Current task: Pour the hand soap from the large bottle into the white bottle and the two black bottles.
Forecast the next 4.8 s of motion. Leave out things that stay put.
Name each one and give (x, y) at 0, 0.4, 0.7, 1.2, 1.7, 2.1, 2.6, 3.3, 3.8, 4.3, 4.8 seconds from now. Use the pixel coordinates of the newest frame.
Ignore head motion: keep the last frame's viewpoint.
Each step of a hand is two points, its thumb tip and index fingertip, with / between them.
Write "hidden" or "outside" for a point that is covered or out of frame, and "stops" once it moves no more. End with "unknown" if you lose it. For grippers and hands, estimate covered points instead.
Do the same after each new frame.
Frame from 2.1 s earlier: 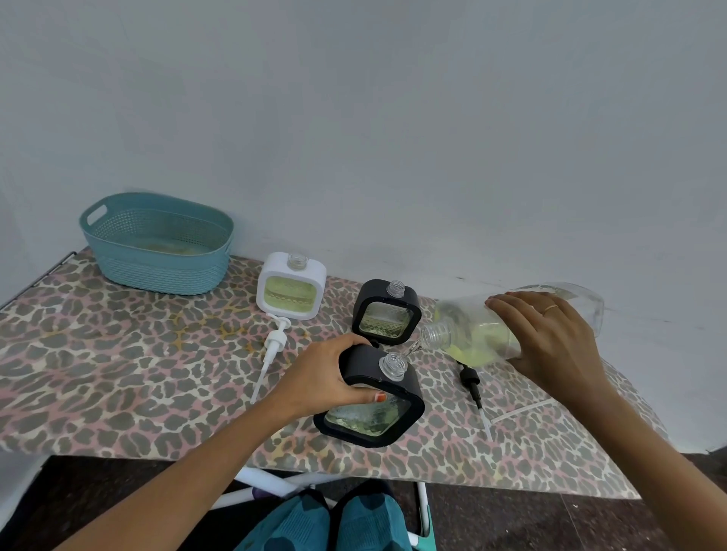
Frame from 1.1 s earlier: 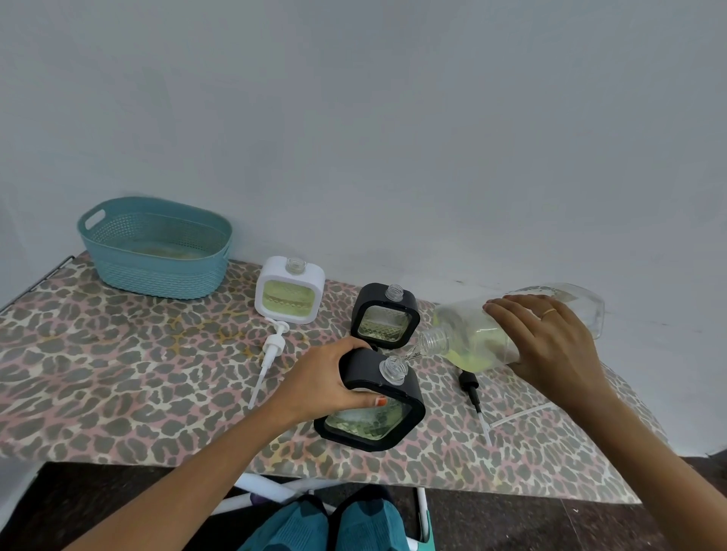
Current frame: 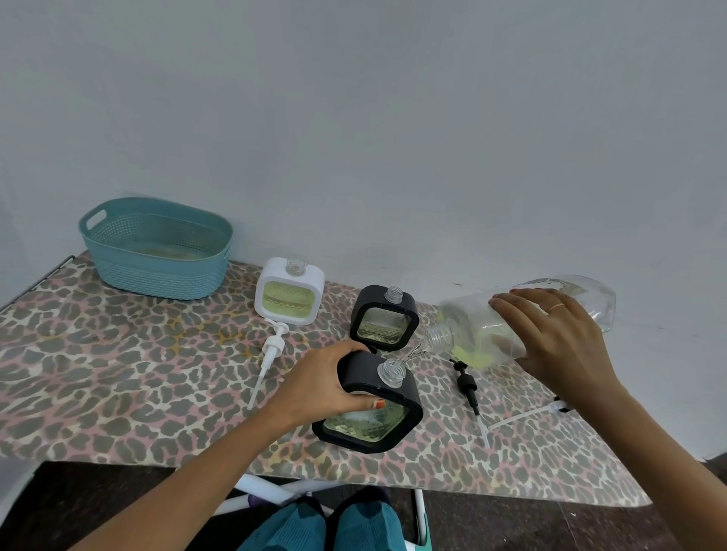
large clear plastic bottle: (523, 320) (527, 317) (530, 316) (532, 314) (524, 316) (521, 313) (521, 305) (523, 298) (518, 315) (521, 364) (553, 362)
black square soap bottle: (368, 403) (370, 404) (372, 404) (374, 405) (377, 407) (379, 409) (380, 410) (381, 411) (387, 411) (410, 410) (477, 354)
left hand: (383, 402)/(376, 353) (385, 402)/(377, 352) (387, 402)/(379, 351) (391, 405)/(382, 354) (394, 407)/(385, 356) (395, 408)/(387, 359) (397, 408)/(388, 359) (399, 411)/(390, 363) (402, 414)/(394, 362) (422, 408)/(416, 359) (481, 352)/(471, 314)
right hand: (504, 328)/(500, 303) (500, 323)/(503, 297) (503, 322)/(506, 297) (505, 321)/(507, 297) (498, 317)/(494, 303) (500, 315)/(489, 303) (505, 304)/(485, 299) (511, 293)/(481, 295) (504, 308)/(481, 305) (499, 375)/(508, 337) (539, 363)/(573, 337)

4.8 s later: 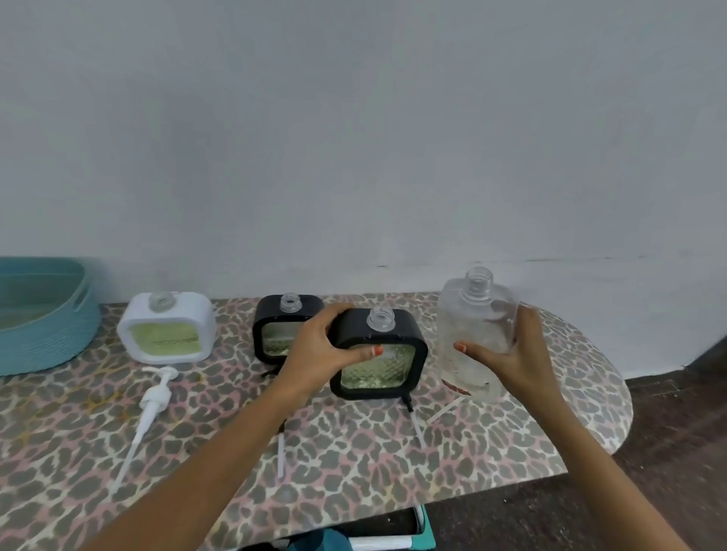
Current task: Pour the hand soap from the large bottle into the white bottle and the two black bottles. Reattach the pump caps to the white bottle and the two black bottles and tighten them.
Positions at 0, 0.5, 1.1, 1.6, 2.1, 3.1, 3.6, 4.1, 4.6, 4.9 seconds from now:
large clear plastic bottle: (475, 336) (474, 318) (476, 323) (476, 325) (466, 339) stops
black square soap bottle: (378, 353) (392, 306) (393, 319) stops
white pump cap: (151, 407) (151, 407) (151, 407) (151, 407) (151, 407) (151, 407) (151, 405) (143, 393) (127, 213) (130, 231)
left hand: (380, 352)/(363, 309) (397, 303)/(378, 276) (396, 318)/(381, 291) (397, 320)/(382, 292) (390, 314)/(369, 275) (105, 345)/(83, 314) (132, 319)/(116, 283) (147, 314)/(148, 288) stops
right hand: (453, 345)/(487, 305) (467, 316)/(489, 281) (476, 325)/(488, 295) (476, 333)/(495, 295) (498, 333)/(526, 301) (174, 363)/(204, 329) (142, 385)/(171, 377) (133, 375)/(152, 391) (128, 206)/(151, 197) (131, 227)/(147, 213)

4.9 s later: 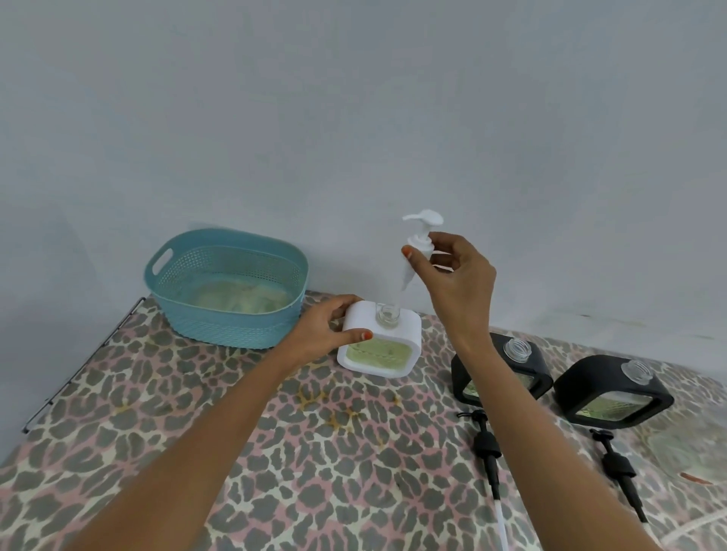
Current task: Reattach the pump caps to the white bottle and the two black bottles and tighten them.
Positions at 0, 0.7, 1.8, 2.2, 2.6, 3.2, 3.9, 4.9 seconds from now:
white pump cap: (417, 252) (389, 306) stops
right hand: (408, 244)/(426, 232) (381, 313)/(390, 296) (386, 321)/(391, 293) (374, 319)/(396, 289) (370, 313)/(396, 292) (367, 313)/(396, 291) (377, 320)/(388, 291) (374, 317)/(396, 304)

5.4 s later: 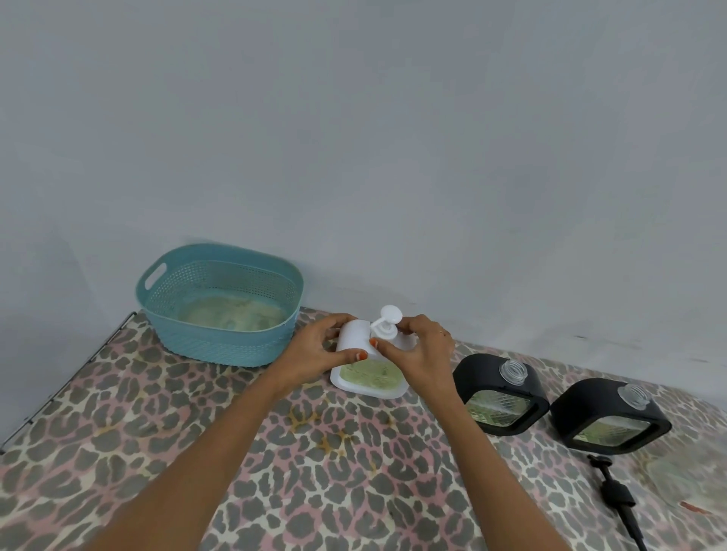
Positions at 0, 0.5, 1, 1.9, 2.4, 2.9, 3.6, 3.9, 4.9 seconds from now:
black pump cap: (479, 449) (479, 449) (479, 449) (466, 474) (483, 475) (581, 336) (525, 342) (508, 360) (504, 361)
left hand: (375, 358)/(361, 320) (367, 351)/(362, 316) (371, 350)/(369, 336) (500, 391)/(485, 347) stops
right hand: (374, 338)/(388, 323) (376, 338)/(392, 313) (457, 380)/(461, 372) (468, 454)/(484, 452) (483, 455)/(501, 477) (600, 328)/(602, 320) (536, 343)/(545, 329) (514, 366)/(522, 349) (494, 369)/(514, 345)

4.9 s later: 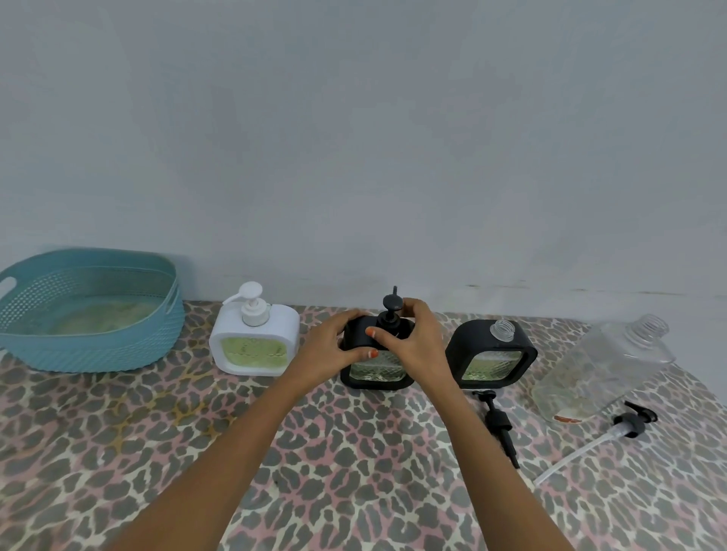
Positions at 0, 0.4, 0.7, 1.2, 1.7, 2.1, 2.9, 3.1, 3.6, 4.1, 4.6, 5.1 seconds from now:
left hand: (378, 349)/(369, 310) (379, 350)/(371, 312) (379, 348)/(373, 312) (378, 349)/(372, 311) (377, 349)/(372, 310) (378, 349)/(371, 312) (379, 349)/(371, 313) (378, 348)/(370, 312) (375, 346)/(367, 311) (398, 361)/(387, 327) (481, 376)/(466, 338) (495, 350)/(473, 310)
right hand: (368, 327)/(390, 302) (377, 329)/(390, 309) (368, 331)/(381, 306) (368, 328)/(384, 311) (378, 326)/(386, 312) (378, 330)/(385, 318) (373, 328)/(388, 322) (372, 326)/(390, 324) (391, 330)/(402, 312) (455, 357)/(465, 340) (512, 391)/(520, 376) (487, 410)/(501, 396)

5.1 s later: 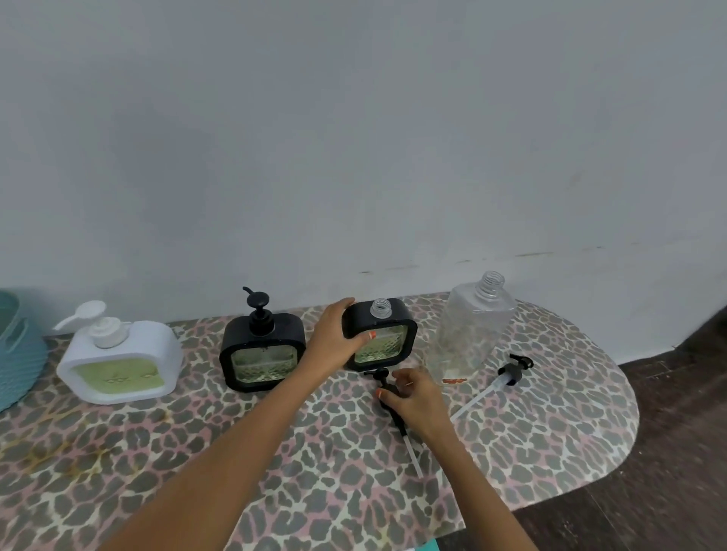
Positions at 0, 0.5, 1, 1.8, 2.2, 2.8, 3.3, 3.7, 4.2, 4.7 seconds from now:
black pump cap: (391, 401) (396, 384) (405, 252) (384, 290) (383, 300) stops
right hand: (377, 386)/(394, 371) (381, 372)/(390, 377) (394, 244)/(407, 235) (376, 294)/(388, 278) (369, 306)/(385, 291) (373, 308)/(383, 290) (378, 311)/(382, 292) (377, 310)/(379, 292) (373, 311)/(374, 296) (372, 310)/(378, 290)

